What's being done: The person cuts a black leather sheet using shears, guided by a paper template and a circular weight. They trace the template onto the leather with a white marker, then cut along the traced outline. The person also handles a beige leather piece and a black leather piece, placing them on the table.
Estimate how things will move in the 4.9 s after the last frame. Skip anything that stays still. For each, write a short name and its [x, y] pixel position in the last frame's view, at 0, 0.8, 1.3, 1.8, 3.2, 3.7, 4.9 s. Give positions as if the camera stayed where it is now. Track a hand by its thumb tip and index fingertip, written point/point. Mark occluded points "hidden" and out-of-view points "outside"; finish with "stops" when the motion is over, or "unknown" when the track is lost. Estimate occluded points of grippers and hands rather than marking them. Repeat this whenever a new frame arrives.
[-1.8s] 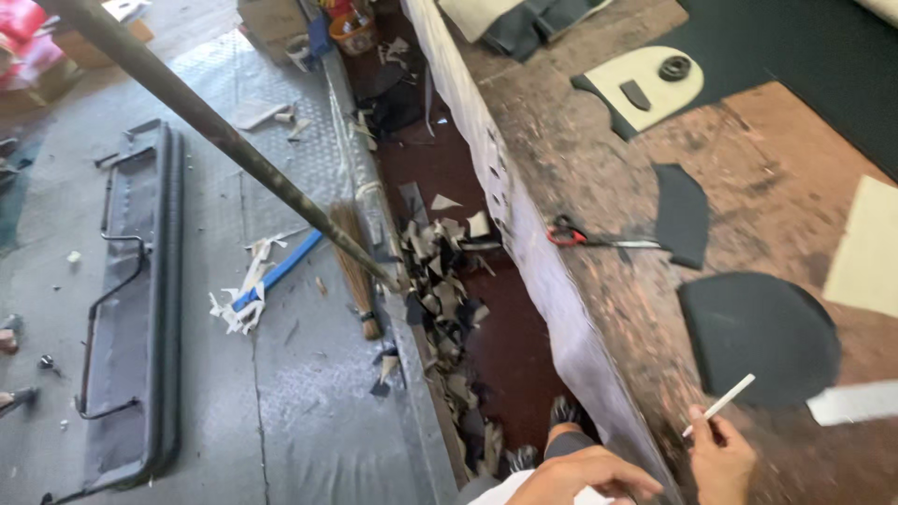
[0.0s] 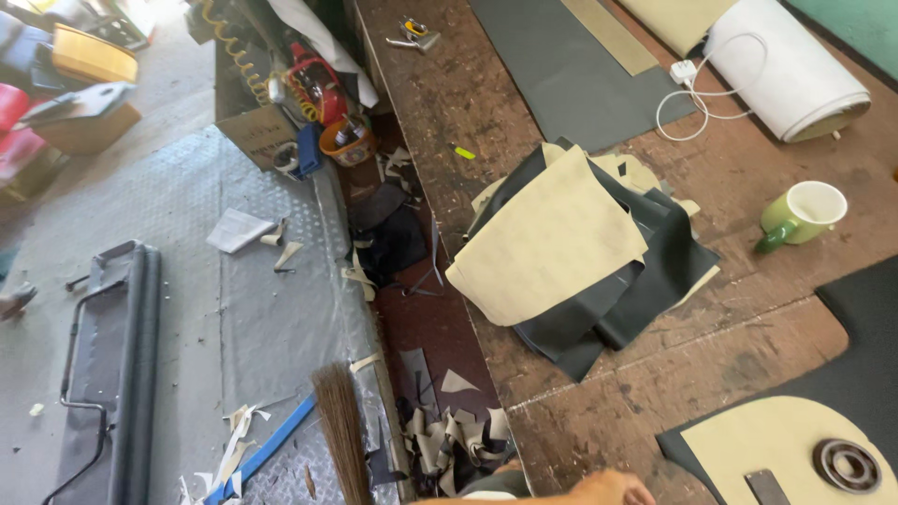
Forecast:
left hand: [655, 503]/[668, 496] outside outside outside outside outside outside/[710, 496]

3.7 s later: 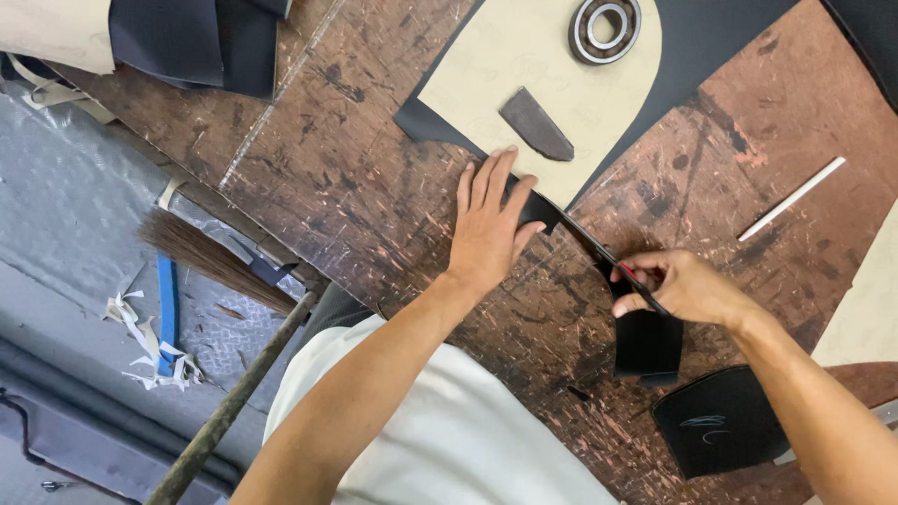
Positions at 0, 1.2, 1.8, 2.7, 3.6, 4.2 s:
red-handled shears: [603, 252] [579, 223] [567, 216] [548, 194] [526, 178] [518, 172]
narrow black leather offcut strip: [533, 208] [523, 197] [523, 197] [506, 183] [486, 161] [477, 152]
left hand: [541, 226]/[533, 180] [544, 229]/[492, 149] [546, 232]/[468, 153] [449, 142]/[472, 92] [433, 129]/[451, 90] [434, 134]/[442, 80]
right hand: [619, 310]/[621, 282] [589, 279]/[593, 258] [576, 267]/[580, 247] [560, 254]/[566, 234] [537, 235]/[545, 220] [523, 226]/[533, 211]

